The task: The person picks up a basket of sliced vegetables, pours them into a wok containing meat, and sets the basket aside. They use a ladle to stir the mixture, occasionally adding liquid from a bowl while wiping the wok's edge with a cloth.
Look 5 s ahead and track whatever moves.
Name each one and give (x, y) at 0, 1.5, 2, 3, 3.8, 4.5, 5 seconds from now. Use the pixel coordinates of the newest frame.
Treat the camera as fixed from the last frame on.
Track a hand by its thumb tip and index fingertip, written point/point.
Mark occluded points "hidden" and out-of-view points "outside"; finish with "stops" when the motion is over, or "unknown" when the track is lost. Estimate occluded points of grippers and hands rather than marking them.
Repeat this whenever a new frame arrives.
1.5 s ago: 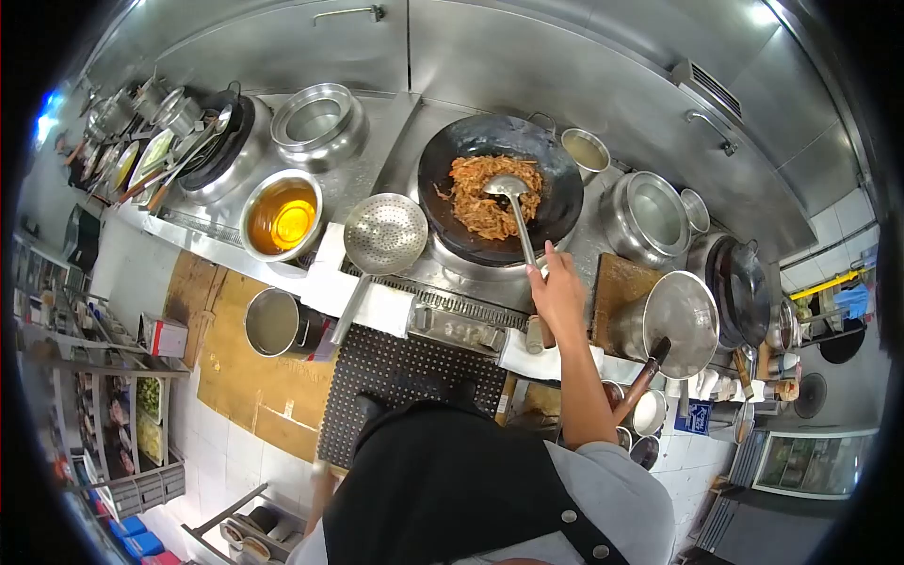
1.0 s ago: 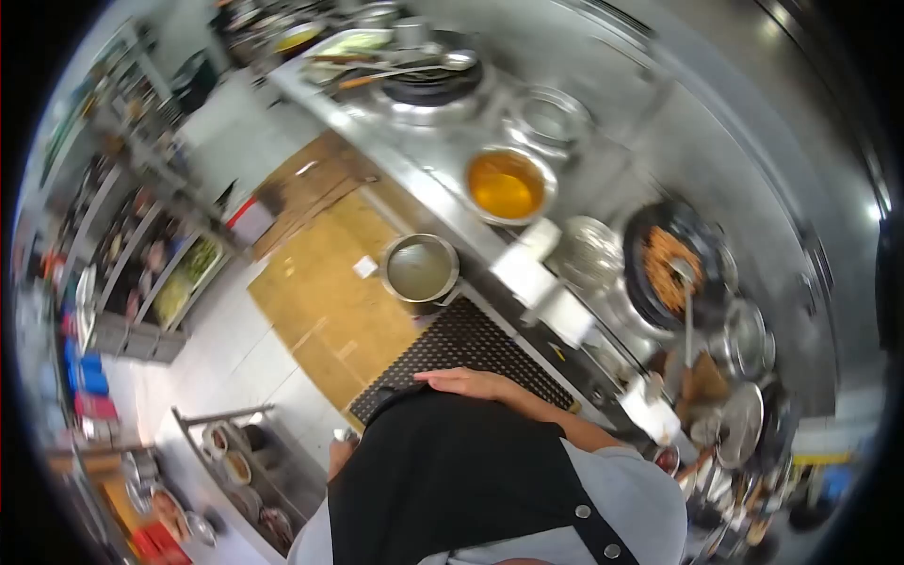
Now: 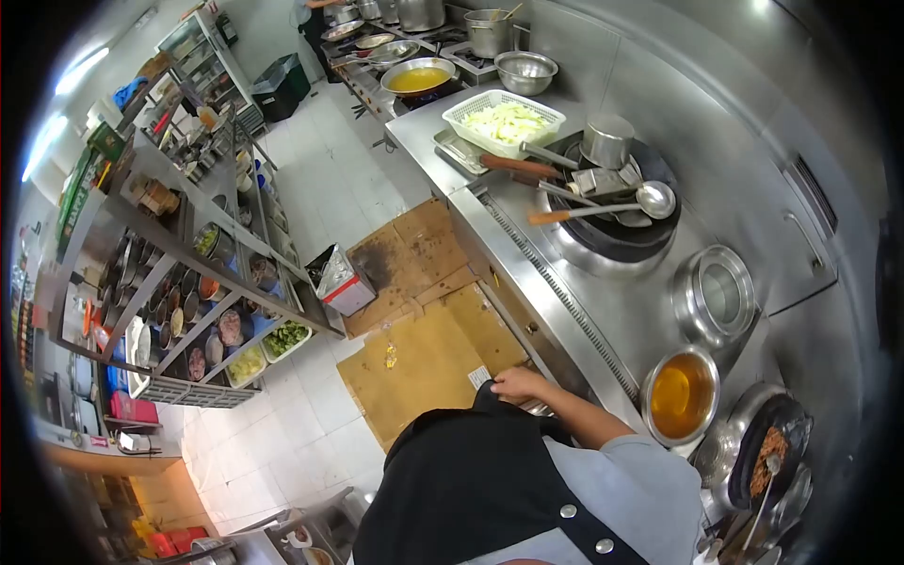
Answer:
white plastic basket: (504, 123) (506, 103) (502, 270) (714, 492) (807, 440) (820, 440) (827, 448)
steel ladle with wooden grip: (763, 500) (763, 500) (763, 500) (763, 500) (761, 505) (772, 518) (782, 516)
small white cloth: hidden (436, 90) hidden hidden (831, 401) (841, 406) (848, 417)
sliced pale green vegetables: (504, 121) (506, 114) (503, 265) (700, 469) (801, 428) (797, 445) (794, 464)
left hand: (390, 482)/(385, 486) (440, 95)/(446, 95) (441, 165)/(471, 191) (700, 441)/(703, 421) (824, 417)/(828, 398) (833, 418)/(840, 404) (840, 425)/(851, 412)
right hand: (490, 386)/(497, 381) (536, 116)/(539, 118) (538, 336)/(545, 334) (708, 542)/(709, 539) (744, 542)/(753, 531) (753, 550)/(761, 540) (764, 548)/(768, 538)

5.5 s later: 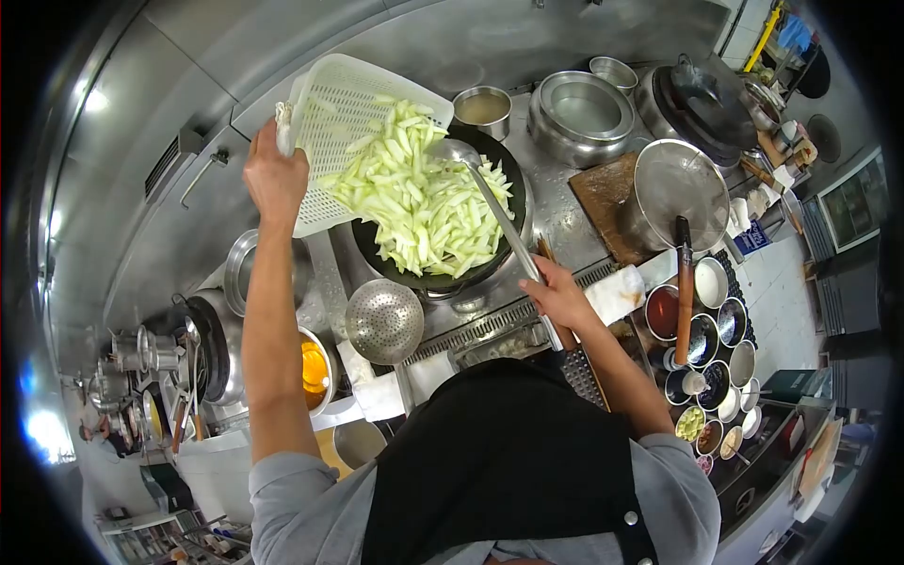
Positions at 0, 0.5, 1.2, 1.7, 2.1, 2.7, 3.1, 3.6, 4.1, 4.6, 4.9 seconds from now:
white plastic basket: (360, 141) (364, 132) (357, 121) (351, 121) (338, 124) (336, 127) (334, 136) (286, 180) (308, 268) (323, 261) (341, 220)
steel ladle with wooden grip: (503, 219) (504, 223) (509, 232) (483, 226) (482, 224) (471, 225) (473, 226) (488, 214) (493, 227) stops
small white cloth: (282, 120) (282, 110) (254, 119) (254, 116) (251, 115) (244, 123) (240, 138) (197, 229) (255, 408) (264, 413) (239, 365)
sliced pale green vegetables: (420, 198) (425, 200) (430, 213) (443, 223) stops
left hand: (290, 143)/(278, 111) (287, 133)/(275, 101) (264, 143)/(246, 110) (263, 137)/(244, 110) (260, 138)/(243, 109) (253, 147)/(237, 120) (247, 164)/(226, 138) (225, 234)/(193, 228) (280, 379)/(250, 374) (302, 389)/(266, 383) (288, 357)/(248, 349)
right hand: (523, 282)/(520, 256) (527, 293)/(524, 265) (527, 318)/(525, 292) (497, 292)/(495, 275) (494, 291)/(491, 268) (483, 282)/(481, 275) (489, 277)/(484, 264) (518, 275)/(509, 253) (427, 236)/(426, 219) (283, 310)/(271, 296) (325, 318)/(306, 314)

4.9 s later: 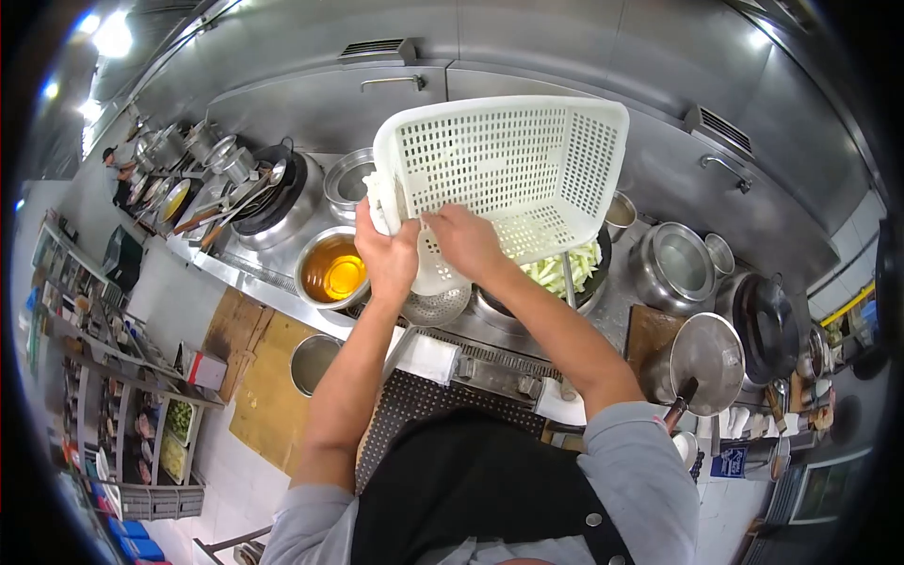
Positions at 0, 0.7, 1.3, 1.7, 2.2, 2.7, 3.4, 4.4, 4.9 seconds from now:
white plastic basket: (501, 184) (423, 157) (275, 477) (269, 535) (217, 432) (155, 326) (204, 202) stops
small white cloth: (373, 189) (336, 166) (284, 555) outside (222, 486) (152, 364) (171, 249) (271, 384) (434, 335)
left hand: (411, 216)/(387, 188) (366, 184)/(342, 165) (283, 540)/(283, 534) outside (219, 473)/(222, 473) (152, 348)/(153, 353) (165, 244)/(172, 246) (275, 392)/(280, 382) (429, 306)/(451, 332)
right hand: (438, 227)/(429, 214) (548, 229)/(547, 227) (420, 469)/(422, 469) (377, 470)/(381, 464) (378, 443)/(385, 445) (338, 399)/(344, 404) (298, 418)/(304, 424) (416, 475)/(424, 473) (546, 331)/(567, 319)

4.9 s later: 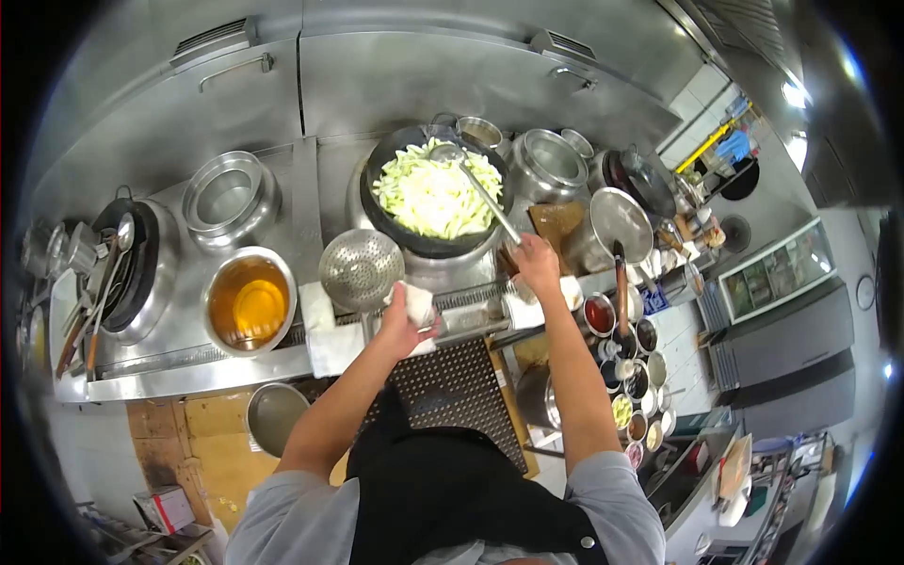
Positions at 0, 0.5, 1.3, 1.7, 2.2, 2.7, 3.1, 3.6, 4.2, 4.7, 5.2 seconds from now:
steel ladle with wooden grip: (489, 201) (496, 189) (494, 204) (494, 192) (502, 192) (507, 215) (528, 233) (503, 235) (508, 171) (489, 212) (494, 184)
small white cloth: (414, 305) (428, 242) stops
left hand: (396, 280)/(427, 294) (443, 233)/(443, 236) (434, 232)/(432, 236) stops
right hand: (514, 248)/(524, 231) (517, 236)/(520, 211) (544, 241)/(538, 218) (506, 212)/(509, 197) (520, 220)/(515, 216) (536, 259)/(538, 242) (578, 247)/(569, 231) (547, 256)/(540, 239) (540, 196)/(536, 191) (503, 225)/(501, 224) (517, 236)/(521, 225)

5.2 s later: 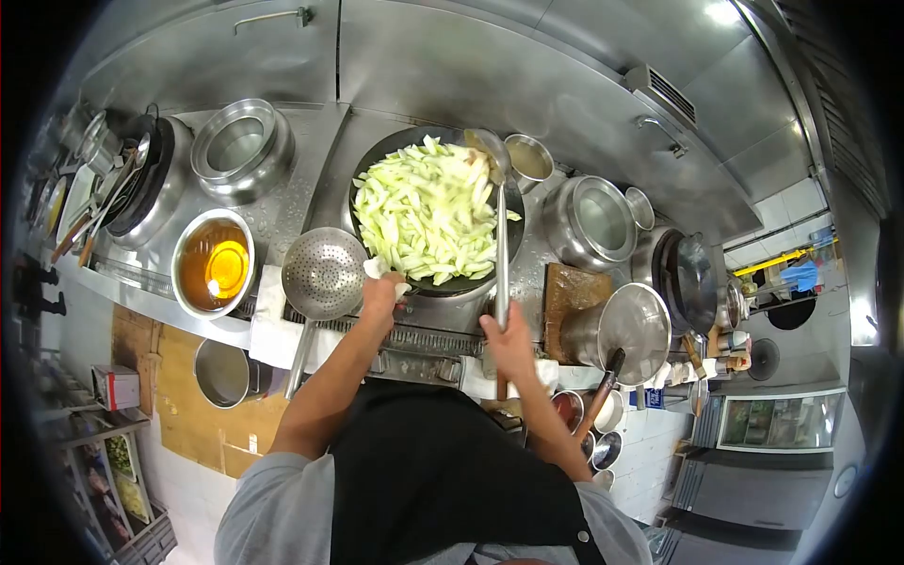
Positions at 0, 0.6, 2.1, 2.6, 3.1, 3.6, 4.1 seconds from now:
steel ladle with wooden grip: (501, 233) (488, 244) (519, 198) (485, 238) (483, 267) (492, 295) (484, 293)
right hand: (486, 315)/(501, 301) (487, 280)/(494, 269) (520, 248)/(522, 230) (505, 298)/(513, 265) (493, 338)/(508, 309) (503, 364)/(520, 337) (505, 348)/(513, 325)

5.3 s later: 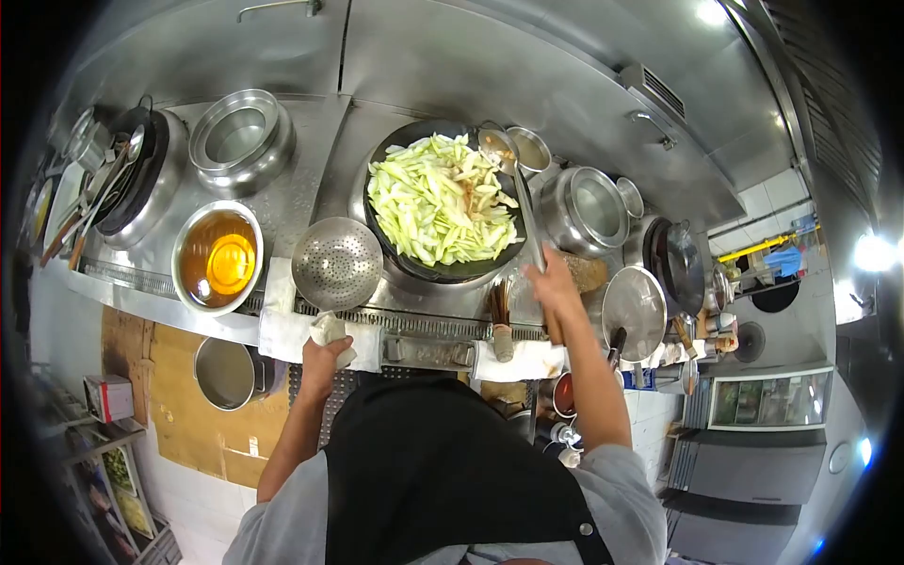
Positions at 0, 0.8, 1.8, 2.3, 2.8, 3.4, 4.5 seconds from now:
steel ladle with wooden grip: (527, 215) (537, 223) (492, 236) (532, 288) (498, 265) (492, 254) (504, 246)
small white cloth: (331, 336) (365, 325) (410, 266) stops
left hand: (348, 339)/(343, 327) (382, 327)/(377, 314) (424, 253)/(424, 256) stops
right hand: (522, 264)/(531, 249) (535, 285)/(535, 273) (496, 275)/(498, 252) (546, 350)/(553, 322) (515, 313)/(522, 288) (507, 306)/(514, 279) (503, 275)/(497, 271)

